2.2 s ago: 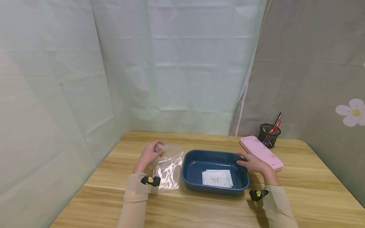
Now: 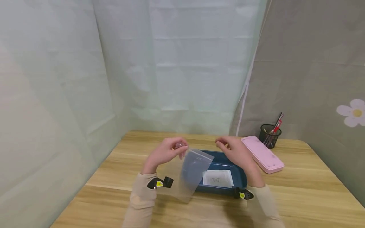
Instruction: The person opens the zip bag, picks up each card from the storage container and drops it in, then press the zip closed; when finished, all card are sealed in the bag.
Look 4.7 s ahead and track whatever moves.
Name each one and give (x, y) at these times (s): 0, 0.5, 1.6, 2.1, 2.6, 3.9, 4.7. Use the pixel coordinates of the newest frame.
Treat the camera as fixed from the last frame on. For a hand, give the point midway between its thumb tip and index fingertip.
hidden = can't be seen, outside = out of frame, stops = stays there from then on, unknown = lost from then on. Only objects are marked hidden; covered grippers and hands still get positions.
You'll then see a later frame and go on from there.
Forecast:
clear plastic zip bag: (193, 174) (195, 176) (192, 161) (190, 159) (191, 157) (190, 156) (190, 153)
left hand: (182, 150) (192, 152) (190, 141) (194, 147) (195, 148) stops
right hand: (209, 144) (199, 159) (199, 149) (193, 151) stops

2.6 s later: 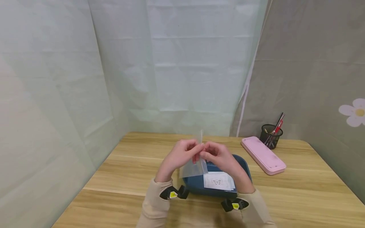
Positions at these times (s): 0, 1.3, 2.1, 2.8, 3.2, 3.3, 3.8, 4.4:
clear plastic zip bag: (192, 161) (192, 159) (191, 156) (196, 158) (197, 158) (198, 158) (199, 155) (203, 155)
right hand: (193, 154) (195, 156) (194, 154) (200, 151) (200, 151) (201, 150) (202, 149) (198, 153)

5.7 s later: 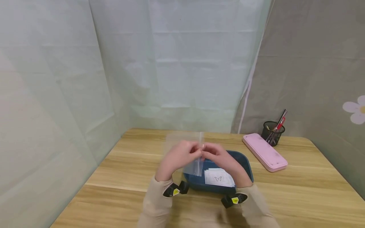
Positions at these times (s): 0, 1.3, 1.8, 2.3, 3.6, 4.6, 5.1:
left hand: (193, 154) (175, 147) (181, 154) (182, 149) (184, 148) (181, 149) (183, 150)
right hand: (192, 154) (192, 156) (193, 157) (196, 156) (199, 155) (201, 158) (203, 172)

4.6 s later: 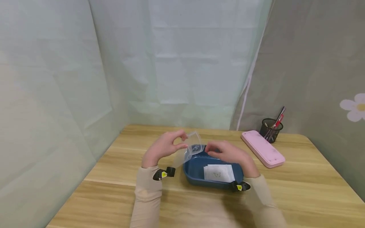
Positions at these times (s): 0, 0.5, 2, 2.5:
white printed card: (217, 174) (217, 174) (220, 169) (217, 157)
right hand: (200, 154) (202, 168) (204, 160) (209, 146)

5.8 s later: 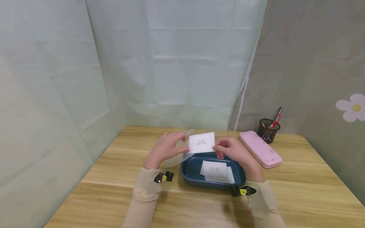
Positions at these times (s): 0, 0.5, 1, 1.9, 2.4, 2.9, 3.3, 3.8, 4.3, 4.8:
clear plastic zip bag: (181, 150) (183, 150) (187, 150) (187, 149) (186, 150) (186, 153) (188, 155) (186, 154) (184, 155) (183, 155)
white printed card: (201, 142) (196, 145) (191, 147) (184, 152) (182, 155) (182, 158) (182, 161) (179, 160) (176, 161) (175, 161)
right hand: (208, 150) (202, 150) (196, 152) (193, 154) (193, 153) (192, 156) (196, 158) (202, 152) (200, 163) (198, 171)

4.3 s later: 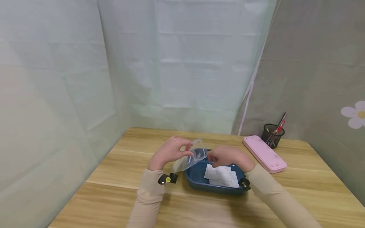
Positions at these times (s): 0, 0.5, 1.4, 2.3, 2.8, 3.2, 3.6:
white printed card: (218, 173) (218, 173) (218, 174) (219, 170) (219, 167) (218, 165) (215, 159)
right hand: (205, 166) (202, 174) (204, 176) (203, 170) (201, 164) (203, 162) (205, 153)

